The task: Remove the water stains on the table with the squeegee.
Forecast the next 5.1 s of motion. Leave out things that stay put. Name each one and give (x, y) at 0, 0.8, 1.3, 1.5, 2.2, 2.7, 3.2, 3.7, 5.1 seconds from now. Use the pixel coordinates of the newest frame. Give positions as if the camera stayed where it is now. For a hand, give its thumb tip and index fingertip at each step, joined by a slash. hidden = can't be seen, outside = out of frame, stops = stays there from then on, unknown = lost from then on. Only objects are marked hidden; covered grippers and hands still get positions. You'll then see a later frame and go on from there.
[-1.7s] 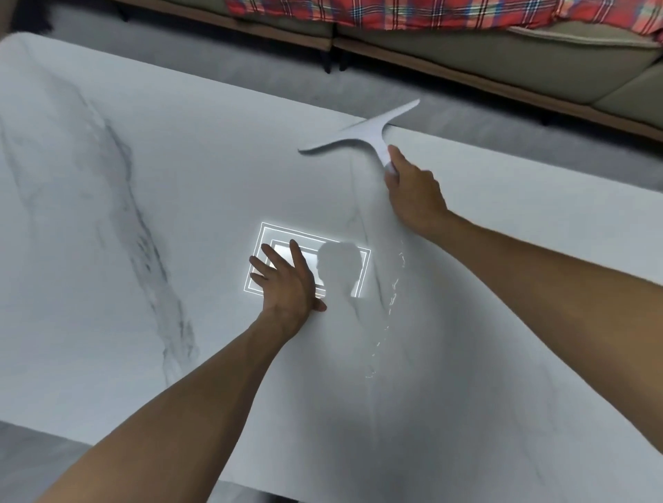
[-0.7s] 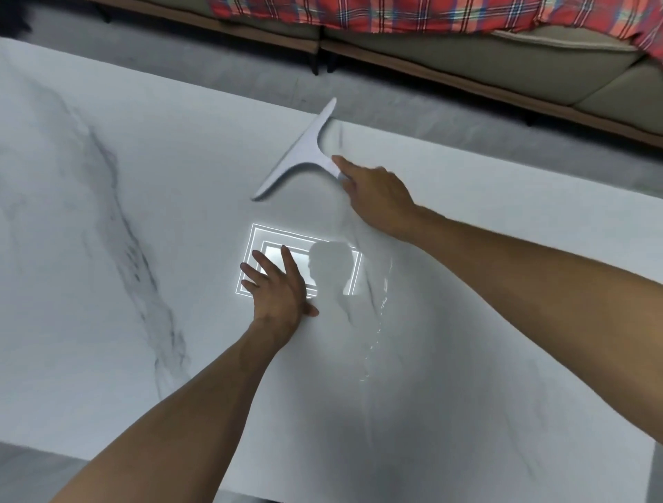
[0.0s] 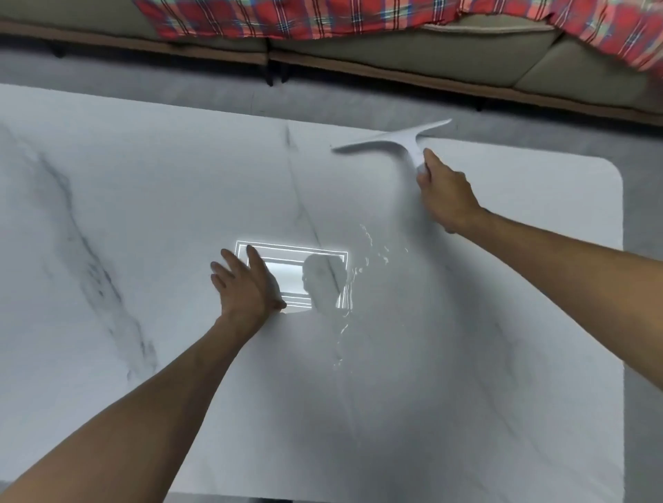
white squeegee: (408, 141) (490, 155) (463, 273) (470, 190) (389, 288) (466, 222) (452, 275) (371, 225) (324, 479)
left hand: (291, 305)/(252, 246) (333, 305)/(313, 238) (334, 305)/(315, 240) (323, 303)/(307, 247) (294, 330)/(278, 300) (291, 334)/(276, 307) (270, 365)/(266, 349) (245, 407)/(227, 374) (268, 473)/(268, 437)
right hand: (423, 178)/(419, 175) (490, 186)/(481, 187) (478, 305)/(476, 278) (479, 213)/(472, 195) (444, 318)/(421, 289) (490, 243)/(471, 231) (469, 315)/(462, 291) (376, 237)/(369, 237) (373, 475)/(351, 454)

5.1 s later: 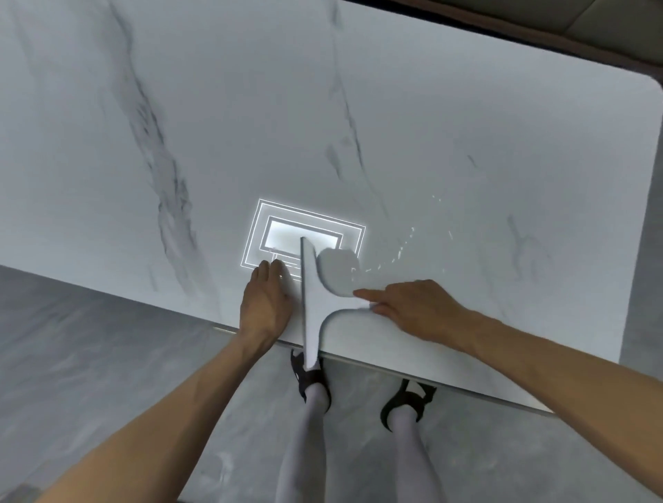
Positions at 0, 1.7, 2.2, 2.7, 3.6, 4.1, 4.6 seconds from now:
white squeegee: (326, 303) (425, 363) (517, 314) (428, 357) (571, 210) (540, 46) (495, 172)
left hand: (275, 295)/(279, 270) (368, 300)/(359, 274) (390, 313)/(392, 306) (353, 277)/(343, 262) (421, 242)/(407, 223) (406, 200)/(380, 174) (411, 204)/(402, 218)
right hand: (372, 303)/(354, 289) (479, 350)/(452, 340) (575, 303)/(547, 295) (468, 335)/(446, 335) (636, 213)/(608, 210) (550, 68)/(534, 63) (549, 191)/(530, 173)

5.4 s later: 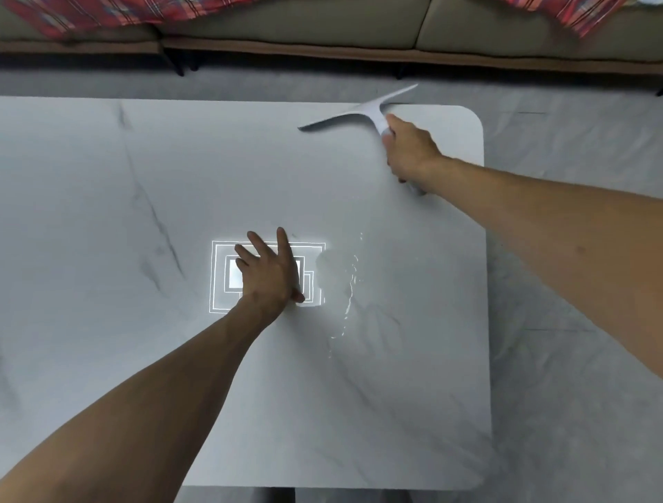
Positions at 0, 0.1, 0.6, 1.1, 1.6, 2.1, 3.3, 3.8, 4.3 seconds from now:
white squeegee: (374, 112) (370, 123) (415, 210) (433, 170) (477, 134) (466, 216) (412, 290) (454, 272) (378, 348)
left hand: (303, 302)/(277, 232) (303, 302)/(275, 232) (305, 298)/(277, 228) (323, 293)/(301, 221) (327, 287)/(307, 223) (328, 289)/(307, 224) (291, 324)/(272, 309) (285, 401)/(271, 369) (224, 436)/(222, 408)
right hand: (391, 132)/(380, 125) (390, 158)/(382, 143) (448, 234)/(438, 214) (453, 208)/(448, 189) (490, 151)/(478, 139) (467, 257)/(471, 236) (454, 325)/(436, 294) (458, 303)/(445, 290) (397, 400)/(387, 396)

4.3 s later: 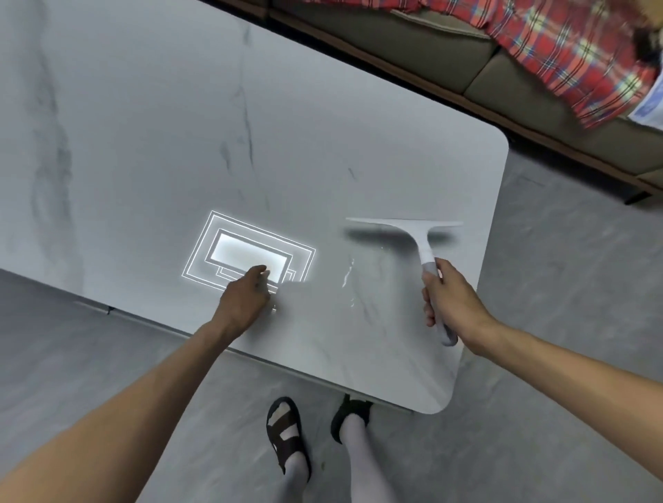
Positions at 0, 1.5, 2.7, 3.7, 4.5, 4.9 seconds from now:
white squeegee: (418, 231) (366, 332) (473, 207) (357, 388) (444, 394) (477, 343)
left hand: (260, 283)/(259, 268) (295, 297)/(283, 289) (351, 287)/(329, 277) (306, 341)/(301, 327) (353, 360)/(356, 350) (357, 353)/(337, 318)
right hand: (421, 274)/(412, 273) (408, 319)/(393, 312) (496, 227)/(487, 241) (392, 378)/(374, 376) (477, 371)/(461, 370) (510, 323)/(495, 320)

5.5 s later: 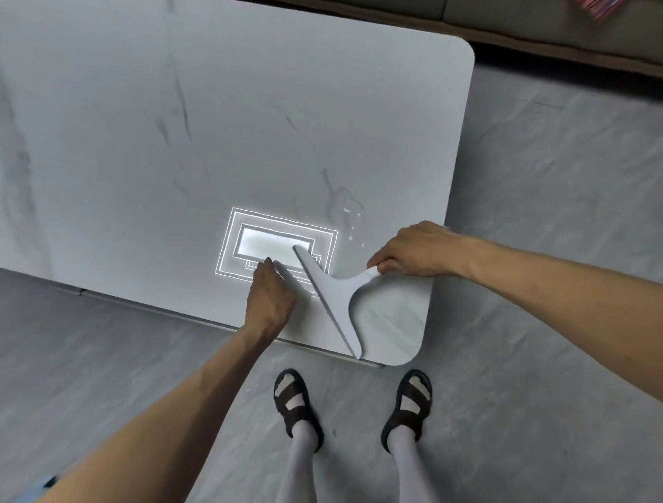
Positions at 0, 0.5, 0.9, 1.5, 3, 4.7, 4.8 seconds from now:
white squeegee: (340, 291) (445, 255) (466, 238) (276, 330) (453, 142) (478, 236) (452, 237)
left hand: (274, 286)/(269, 266) (338, 312)/(329, 292) (322, 285)/(309, 267) (224, 283)/(211, 265) (361, 265)/(331, 219) (334, 304)/(311, 273) (330, 299)/(313, 272)
right hand: (377, 268)/(364, 270) (504, 242)/(487, 240) (515, 226)/(495, 223) (308, 301)/(299, 304) (508, 154)/(495, 169) (514, 221)/(503, 222) (497, 221)/(484, 223)

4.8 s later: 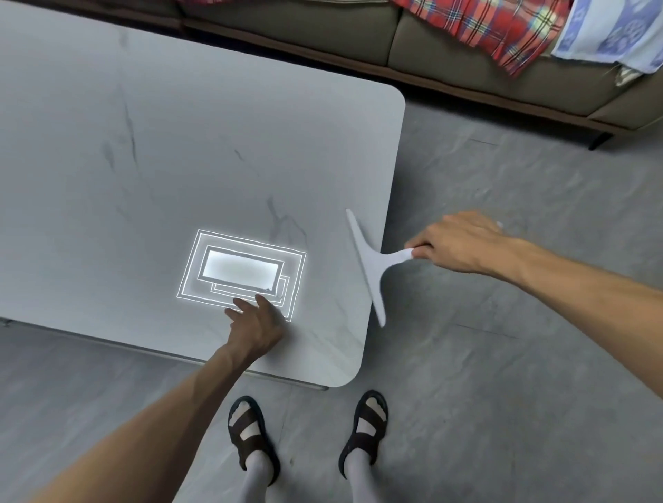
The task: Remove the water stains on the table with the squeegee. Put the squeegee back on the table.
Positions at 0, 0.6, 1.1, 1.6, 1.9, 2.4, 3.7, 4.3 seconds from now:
white squeegee: (377, 262) (271, 321) (411, 255) (346, 257) (410, 275) (119, 478) hidden outside
left hand: (271, 323)/(256, 296) (232, 317)/(234, 306) (285, 314)/(273, 297) (272, 346)/(269, 320) (267, 351)/(259, 332) outside unknown
right hand: (413, 249)/(404, 249) (305, 304)/(295, 300) (446, 246)/(437, 248) (385, 252)/(381, 260) (447, 261)/(455, 276) outside unknown

